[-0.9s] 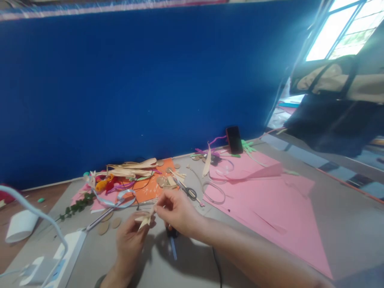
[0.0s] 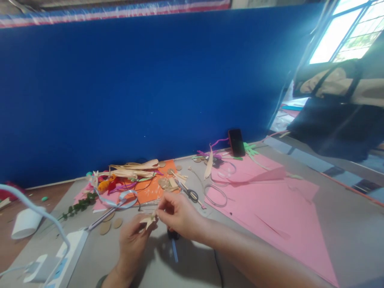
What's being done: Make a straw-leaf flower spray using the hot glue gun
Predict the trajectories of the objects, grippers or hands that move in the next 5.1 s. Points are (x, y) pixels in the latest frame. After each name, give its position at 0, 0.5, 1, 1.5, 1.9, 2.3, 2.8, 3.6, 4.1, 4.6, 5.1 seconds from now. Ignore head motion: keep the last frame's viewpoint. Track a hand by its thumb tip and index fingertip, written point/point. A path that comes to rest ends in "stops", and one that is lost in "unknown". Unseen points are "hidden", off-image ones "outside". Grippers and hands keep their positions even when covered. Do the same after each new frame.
small straw-leaf flower: (150, 219) (150, 223) (150, 221) (149, 221) (151, 218) (150, 219) (150, 218) (150, 216) (149, 211) (149, 215) (146, 215)
right hand: (160, 213)/(160, 215) (156, 215)/(159, 217) (155, 215)/(158, 216) (157, 217)/(153, 217) (158, 213)/(152, 212) (155, 214)/(153, 221) (156, 214)/(154, 222) (153, 215)/(153, 220) stops

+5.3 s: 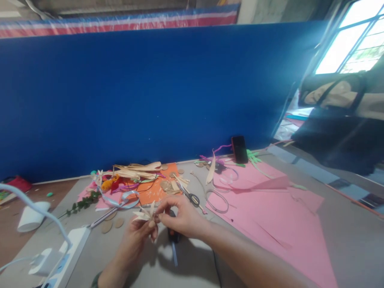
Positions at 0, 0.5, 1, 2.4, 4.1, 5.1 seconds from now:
small straw-leaf flower: (147, 215) (151, 220) (147, 216) (159, 211) stops
black hot glue gun: (173, 234) (173, 234) (171, 227) (178, 213) hidden (176, 216)
left hand: (155, 219)/(154, 229) (156, 219)/(155, 221) (153, 215)/(155, 218) (162, 217)/(161, 222) stops
right hand: (161, 215)/(155, 216) (165, 213)/(158, 215) (189, 237)/(180, 224) (180, 222)/(182, 231) unknown

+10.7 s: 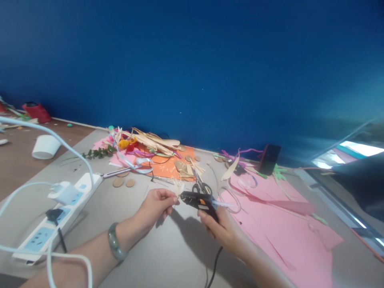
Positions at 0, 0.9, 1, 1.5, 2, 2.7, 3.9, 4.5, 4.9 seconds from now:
small straw-leaf flower: (178, 190) (178, 189) (178, 189) (178, 189) (178, 189) (178, 189) (171, 181) (176, 185) (183, 194)
black hot glue gun: (197, 201) (197, 201) (197, 201) (197, 200) (197, 201) (197, 201) (207, 192) (237, 202) (247, 206)
left hand: (179, 198)/(177, 200) (179, 197)/(177, 200) (179, 197)/(177, 200) (179, 197)/(177, 201) (179, 198)/(177, 200) (178, 198)/(177, 202) (174, 189)/(171, 190) (179, 196)/(175, 197) (184, 207)/(179, 210)

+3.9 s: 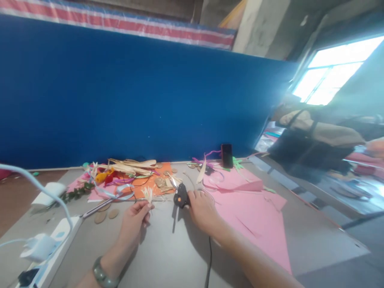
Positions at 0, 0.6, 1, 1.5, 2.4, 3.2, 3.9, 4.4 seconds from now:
small straw-leaf flower: (149, 197) (153, 199) (159, 204) (161, 205) (161, 211) stops
black hot glue gun: (182, 197) (208, 197) stops
left hand: (152, 203)/(151, 205) (157, 207)/(155, 210) (162, 215)/(159, 220) (164, 215)/(162, 220) (164, 216)/(158, 218) (165, 217)/(162, 218) (167, 218)/(163, 221) (163, 217)/(163, 222)
right hand: (194, 204)/(189, 199) (214, 205)/(212, 199) (190, 210)/(185, 205) (165, 207)/(167, 212) (167, 210)/(172, 218) (168, 210)/(170, 219) (167, 212)/(169, 222) (166, 212)/(167, 220)

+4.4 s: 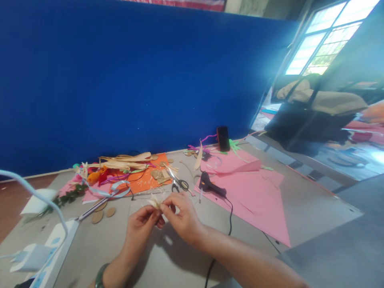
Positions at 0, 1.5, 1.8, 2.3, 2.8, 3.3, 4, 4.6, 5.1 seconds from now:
left hand: (160, 210)/(161, 215) (157, 213)/(158, 221) (156, 214)/(158, 224) (157, 213)/(158, 221) (159, 213)/(159, 212) (160, 213)/(159, 218) (163, 213)/(160, 217) (161, 215)/(159, 222) (162, 214)/(159, 223)

